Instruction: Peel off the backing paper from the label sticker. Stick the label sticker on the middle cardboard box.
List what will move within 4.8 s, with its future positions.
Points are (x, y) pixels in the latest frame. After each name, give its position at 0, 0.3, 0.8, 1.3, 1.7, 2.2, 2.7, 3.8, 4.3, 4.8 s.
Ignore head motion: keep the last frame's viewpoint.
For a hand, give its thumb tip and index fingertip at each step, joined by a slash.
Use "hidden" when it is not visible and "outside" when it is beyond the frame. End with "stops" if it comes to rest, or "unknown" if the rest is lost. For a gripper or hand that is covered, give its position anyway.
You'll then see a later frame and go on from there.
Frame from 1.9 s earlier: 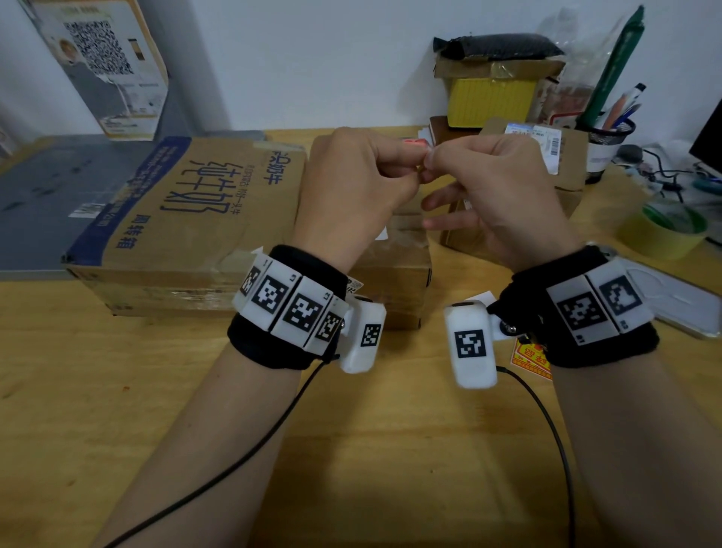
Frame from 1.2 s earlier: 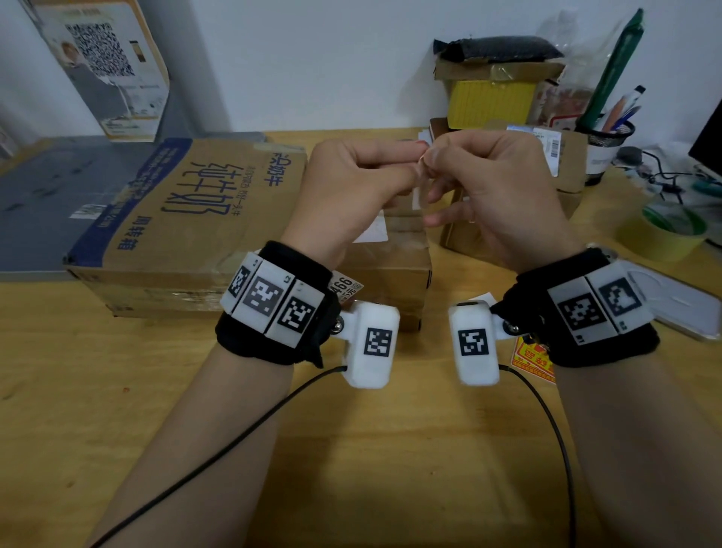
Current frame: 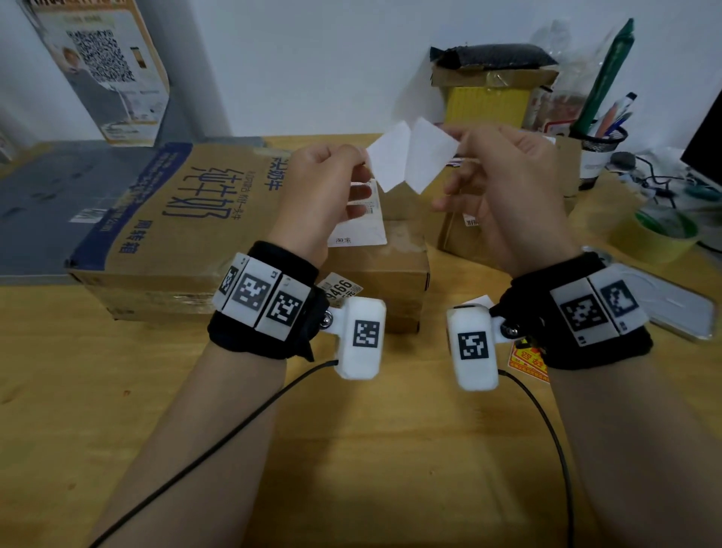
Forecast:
yellow and red fragile sticker: (389, 156) (383, 175) (384, 177) (386, 181) (405, 172) (381, 196) (382, 199) (375, 232) stops
white sticker backing paper: (430, 154) (432, 165) (478, 245) (472, 280) stops
left hand: (361, 155)/(368, 162) (354, 172)/(370, 148) (361, 156)/(385, 160) (380, 169)/(409, 170) (380, 166)/(375, 131) (361, 192)/(360, 177) (363, 191)/(361, 195) (372, 229)/(355, 231) (372, 229)/(356, 229) (376, 233)/(357, 231)
right hand: (458, 143)/(436, 143) (459, 138)/(467, 143) (466, 220)/(469, 229) (398, 167)/(408, 188) (426, 158)/(422, 163) (401, 183)/(406, 206) (396, 183)/(398, 199) (379, 224)/(397, 239) (379, 230)/(401, 243) (375, 234)/(400, 244)

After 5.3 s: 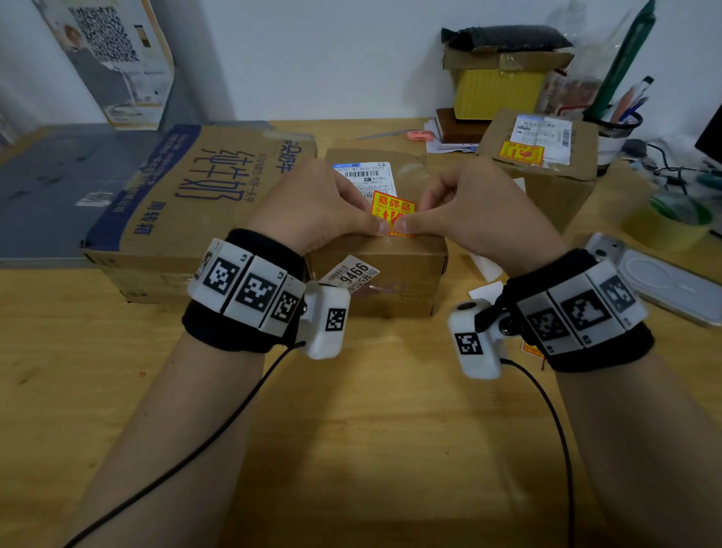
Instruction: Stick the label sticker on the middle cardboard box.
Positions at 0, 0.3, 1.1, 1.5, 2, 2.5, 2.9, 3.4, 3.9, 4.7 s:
yellow and red fragile sticker: (393, 214) (391, 221) (392, 224) (393, 223) (391, 222) (392, 221) (401, 123) stops
small cardboard box labeled 9466: (381, 238) (381, 238) (381, 238) (381, 238) (381, 238) (381, 238) (381, 238) (378, 243) (394, 190) (413, 162)
small cardboard box labeled 3510: (536, 171) (536, 171) (536, 171) (536, 171) (536, 171) (536, 171) (536, 171) (536, 171) (536, 171) (516, 179)
left hand: (394, 224)/(374, 219) (383, 215)/(363, 202) (359, 183)/(367, 195) (363, 180)/(365, 201) (364, 183)/(360, 211) (365, 183)/(359, 213) (368, 185)/(359, 212) (378, 195)/(379, 206) (397, 131)/(404, 154) (409, 149)/(411, 163)
right hand: (391, 224)/(421, 223) (386, 195)/(400, 207) (392, 186)/(362, 208) (396, 185)/(373, 214) (408, 187)/(394, 221) (426, 187)/(422, 235) (425, 192)/(422, 241) (396, 260)/(399, 238) (405, 191)/(417, 183) (482, 181)/(490, 154)

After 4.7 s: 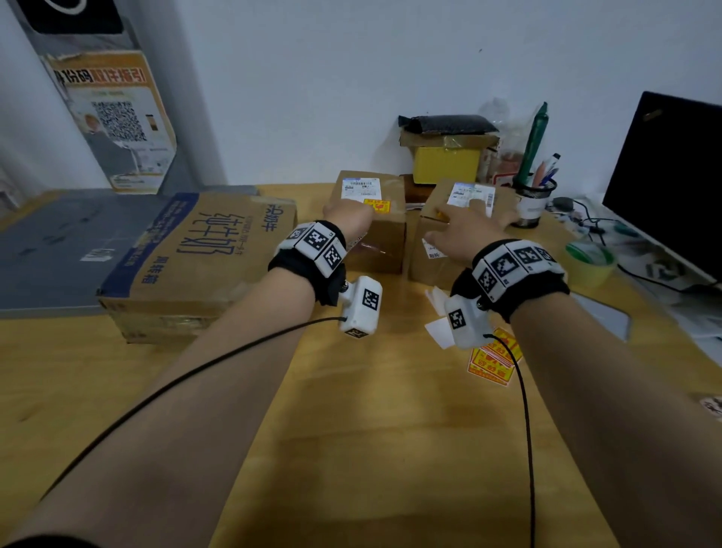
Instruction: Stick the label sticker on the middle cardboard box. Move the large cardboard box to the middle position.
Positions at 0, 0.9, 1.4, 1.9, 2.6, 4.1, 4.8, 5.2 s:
small cardboard box labeled 9466: (372, 221) (358, 205) (357, 191) stops
small cardboard box labeled 3510: (453, 233) (427, 205) (433, 204) stops
large cardboard box with blue print: (203, 260) (203, 260) (216, 264) (240, 307) (366, 304) (365, 314) stops
left hand: (369, 212)/(371, 222) (358, 184)/(367, 186) (232, 248)/(210, 248) (237, 267)/(226, 273) (343, 265)/(334, 265) (458, 287)/(461, 292) (462, 287)/(462, 291) (456, 286)/(451, 289)
right hand: (429, 235)/(435, 214) (390, 200)/(381, 182) (286, 249)/(281, 235) (290, 308)/(294, 306) (404, 302)/(422, 290) (501, 349)/(519, 338) (504, 350)/(521, 328) (501, 345)/(515, 332)

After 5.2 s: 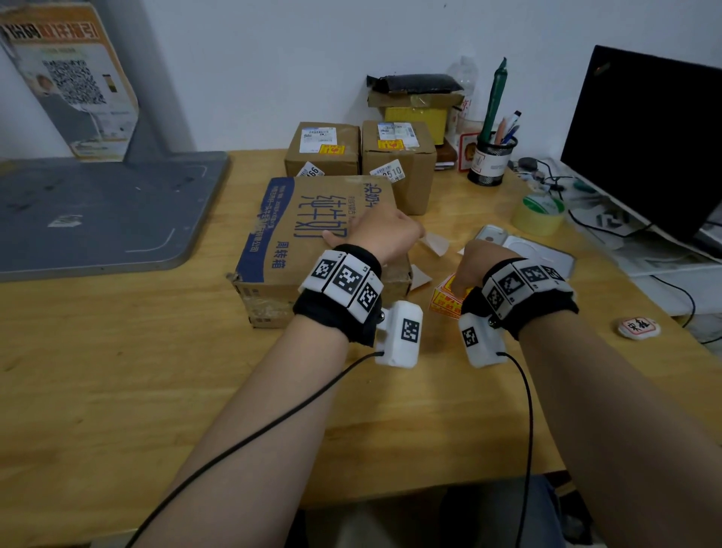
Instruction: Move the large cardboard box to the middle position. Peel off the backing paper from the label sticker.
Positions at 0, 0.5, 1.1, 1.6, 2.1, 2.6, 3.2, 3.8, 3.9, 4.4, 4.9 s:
yellow and red fragile sticker: (452, 289) (456, 285) (449, 275) (432, 220) (411, 190) (366, 184) (341, 154) (340, 150) stops
yellow and red fragile sticker: hidden hidden (451, 291) (452, 241) (462, 251) hidden hidden hidden hidden hidden hidden
left hand: (414, 230)/(412, 235) (410, 234)/(414, 240) (409, 229)/(415, 241) (414, 207)/(418, 208) (395, 192)/(399, 203) (354, 174)/(353, 166) (333, 146)/(317, 133) (328, 148)/(340, 143) (328, 148)/(339, 139) (330, 143)/(344, 133) (331, 142)/(346, 132)
right hand: (460, 287)/(471, 274) (464, 294)/(472, 273) (454, 301)/(470, 282) (435, 225)/(440, 219) (439, 227)/(444, 222) (377, 183)/(383, 193) (361, 158)/(364, 169) (343, 150)/(342, 155) stops

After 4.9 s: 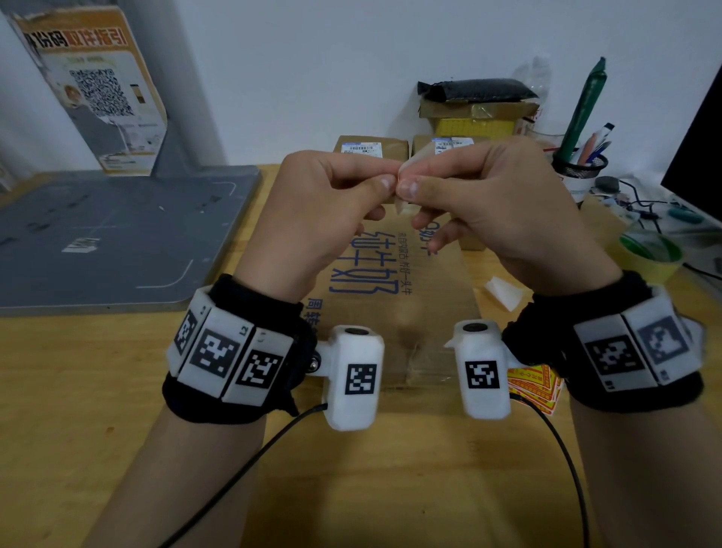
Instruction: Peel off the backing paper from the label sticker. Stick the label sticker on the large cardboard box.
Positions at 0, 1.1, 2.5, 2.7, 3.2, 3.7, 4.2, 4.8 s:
yellow and red fragile sticker: (397, 184) (398, 172) (394, 196) (399, 208) (403, 261) (417, 251) (395, 288) (378, 303)
white sticker backing paper: (413, 160) (416, 158) (499, 296) hidden hidden hidden hidden hidden
left hand: (390, 178)/(414, 166) (384, 171)/(396, 186) (373, 184)/(393, 176) (379, 193)/(403, 181) (389, 243)/(406, 176) (399, 249)/(410, 258) (388, 284)/(392, 272) (351, 290)/(348, 311)
right hand: (404, 189)/(402, 190) (418, 182)/(413, 190) (486, 180)/(492, 171) (471, 175)/(468, 174) (409, 243)/(413, 254) (437, 258)/(437, 262) (414, 271)/(428, 289) (393, 275)/(393, 297)

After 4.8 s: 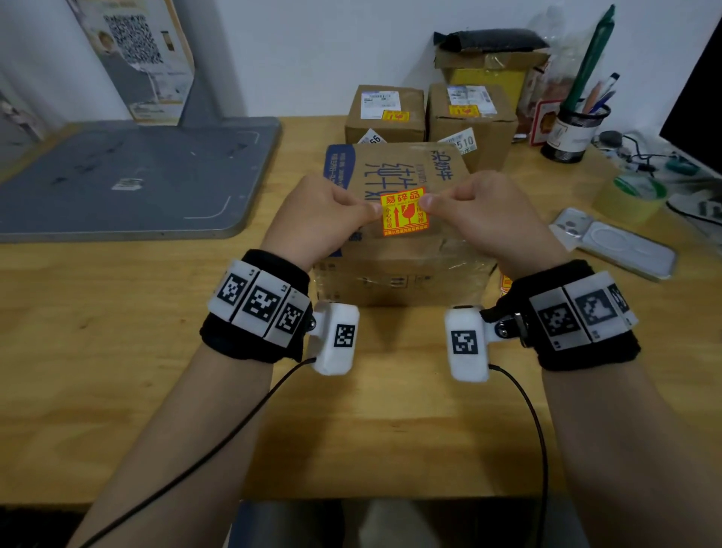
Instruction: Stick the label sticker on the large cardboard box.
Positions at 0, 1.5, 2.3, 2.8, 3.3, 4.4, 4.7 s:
yellow and red fragile sticker: (404, 211) (402, 234) (402, 235) (401, 239) stops
left hand: (383, 200)/(379, 219) (396, 227)/(382, 236) (399, 231)/(378, 243) (391, 227)/(362, 238) (347, 177)/(369, 201) (373, 205)/(382, 210) (367, 215)/(381, 211)
right hand: (418, 186)/(416, 209) (411, 225)/(422, 237) (410, 231)/(424, 238) (414, 228)/(433, 238) (386, 223)/(377, 237) (409, 211)/(402, 248) (408, 212)/(414, 258)

